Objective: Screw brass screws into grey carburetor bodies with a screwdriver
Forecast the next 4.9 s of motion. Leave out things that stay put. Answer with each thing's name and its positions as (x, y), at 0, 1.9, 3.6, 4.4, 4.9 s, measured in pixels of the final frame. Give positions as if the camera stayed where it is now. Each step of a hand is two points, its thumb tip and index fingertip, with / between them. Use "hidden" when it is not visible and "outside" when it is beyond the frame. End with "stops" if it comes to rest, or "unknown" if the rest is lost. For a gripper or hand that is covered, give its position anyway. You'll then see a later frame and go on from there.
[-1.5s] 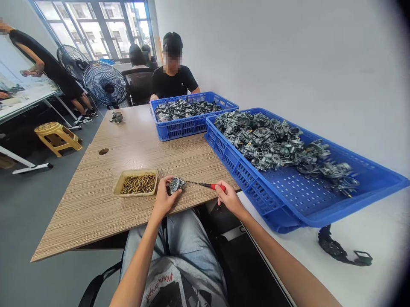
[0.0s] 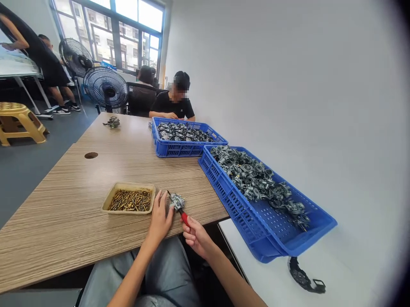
red-handled screwdriver: (184, 217) hidden hidden (243, 165) (243, 167)
grey carburetor body: (177, 202) outside hidden hidden hidden
left hand: (172, 206)/(168, 191) (175, 209)/(175, 202) (176, 215)/(181, 210) stops

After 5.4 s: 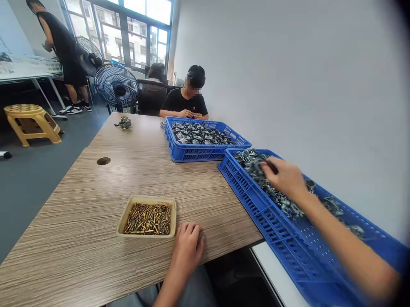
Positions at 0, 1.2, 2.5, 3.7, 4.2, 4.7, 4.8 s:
red-handled screwdriver: (272, 166) (225, 205) (239, 205) stops
grey carburetor body: (256, 167) (213, 211) (218, 217) (192, 204) stops
left hand: (200, 236)/(204, 234) (200, 236)/(202, 235) (222, 224)/(227, 217) (168, 191)/(161, 192) (172, 200)/(169, 194) (174, 195)/(172, 193) (173, 196)/(175, 195)
right hand: (260, 166)/(263, 170) (218, 203)/(221, 213) (236, 204)/(230, 209) stops

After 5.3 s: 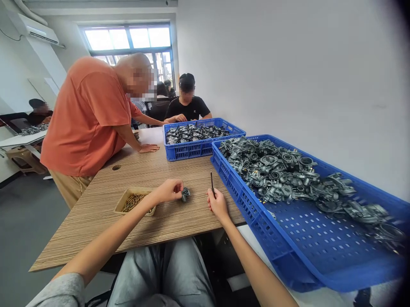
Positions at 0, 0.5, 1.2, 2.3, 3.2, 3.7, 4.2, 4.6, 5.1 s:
red-handled screwdriver: (213, 190) (213, 190) (213, 190) (214, 189) (205, 210) (202, 219) (200, 224) (199, 224) (205, 223)
grey carburetor body: (184, 194) (187, 193) (186, 193) (186, 192) (179, 209) (180, 212) (180, 213) (182, 213) (180, 210)
left hand: (179, 194)/(181, 193) (182, 197)/(185, 197) (183, 195)/(186, 195) (183, 193)/(187, 192) (177, 213)/(174, 202) (176, 218)/(176, 207) (176, 218)/(176, 207) (177, 219)/(179, 207) (179, 219)/(179, 202)
right hand: (207, 188)/(209, 195) (207, 188)/(208, 195) (208, 188)/(208, 196) (209, 187)/(209, 194) (201, 219)/(203, 210) (203, 222)/(205, 218) (201, 226)/(203, 225) (199, 225)/(203, 227) (205, 223)/(215, 227)

